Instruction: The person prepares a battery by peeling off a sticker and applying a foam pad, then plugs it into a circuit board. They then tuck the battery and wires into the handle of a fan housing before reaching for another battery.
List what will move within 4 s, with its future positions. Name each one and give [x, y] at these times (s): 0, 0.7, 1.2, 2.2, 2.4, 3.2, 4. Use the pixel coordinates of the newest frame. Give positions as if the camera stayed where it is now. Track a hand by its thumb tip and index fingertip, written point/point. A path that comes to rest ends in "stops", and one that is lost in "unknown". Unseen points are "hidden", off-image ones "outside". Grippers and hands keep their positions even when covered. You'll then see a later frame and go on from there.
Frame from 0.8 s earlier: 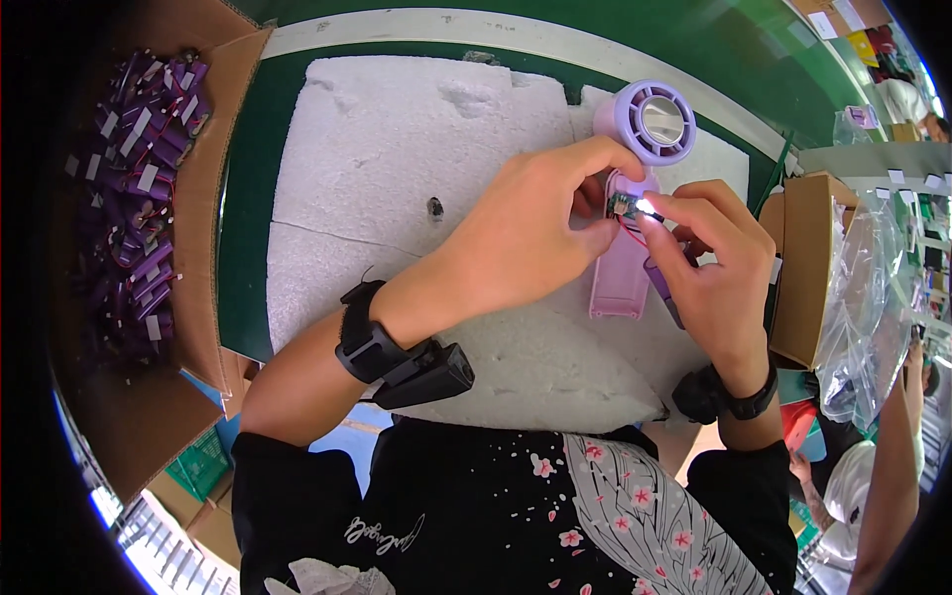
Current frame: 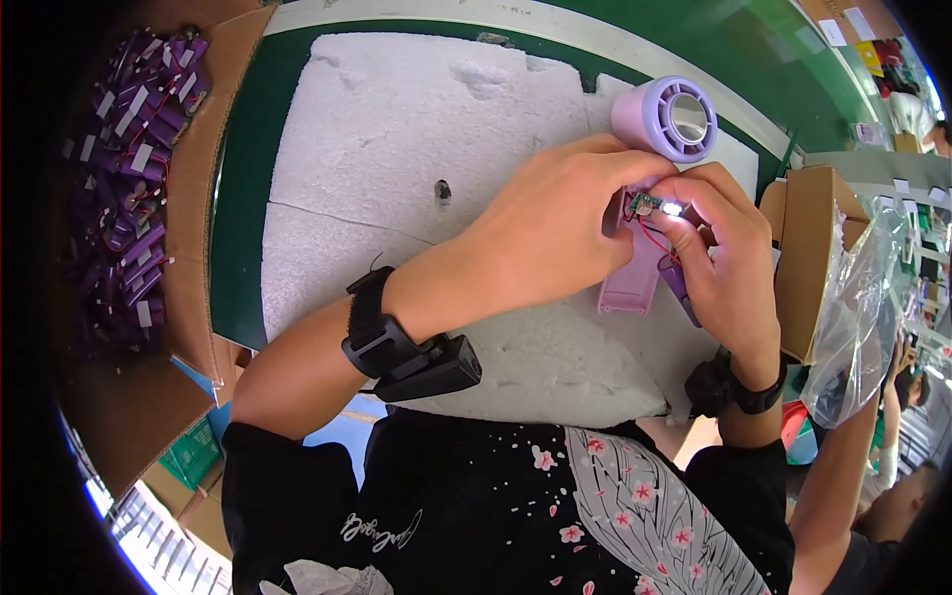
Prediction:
lilac handheld fan housing: [652, 161] [652, 182] [649, 183] [645, 179] [645, 178] [651, 176] [619, 138]
purple battery pack with wires: [677, 283] [675, 274] [673, 272] [672, 267] [673, 268] [693, 291] [695, 252]
small green circuit board: [650, 205] [644, 205] [642, 203] [643, 199] [642, 200] [646, 212] [621, 156]
left hand: [620, 231]/[663, 172] [618, 231]/[668, 179] [620, 230]/[669, 177] [608, 199]/[655, 172] [608, 194]/[653, 170] [614, 206]/[663, 197] [585, 171]/[628, 144]
right hand: [664, 219]/[662, 193] [665, 222]/[672, 194] [664, 222]/[668, 190] [664, 219]/[665, 185] [664, 219]/[662, 182] [658, 224]/[676, 220] [681, 281]/[667, 202]

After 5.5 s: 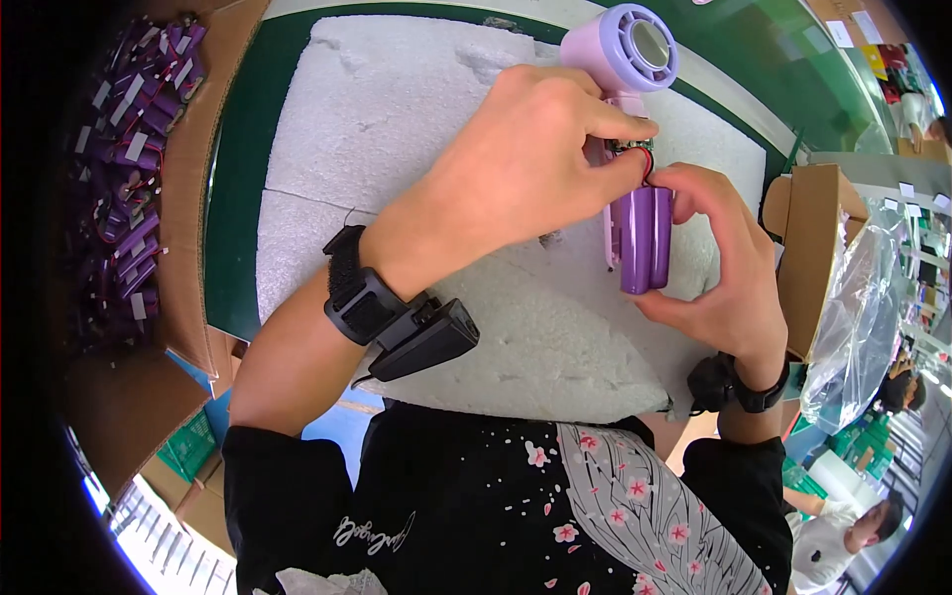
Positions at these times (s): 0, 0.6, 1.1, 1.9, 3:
lilac handheld fan housing: [628, 107] [629, 106] [628, 106] [628, 106] [645, 163]
purple battery pack with wires: [644, 238] [642, 217] [638, 210] [636, 202] [641, 259]
small green circuit board: [626, 146] hidden hidden [629, 138] [645, 196]
left hand: [621, 158]/[643, 127] [625, 145]/[646, 124] [624, 146]/[641, 122] [614, 188]/[637, 123] [623, 238]/[656, 180]
right hand: [649, 287]/[661, 178] [645, 267]/[650, 187] [642, 261]/[649, 199] [636, 258]/[656, 200] [650, 273]/[655, 224]

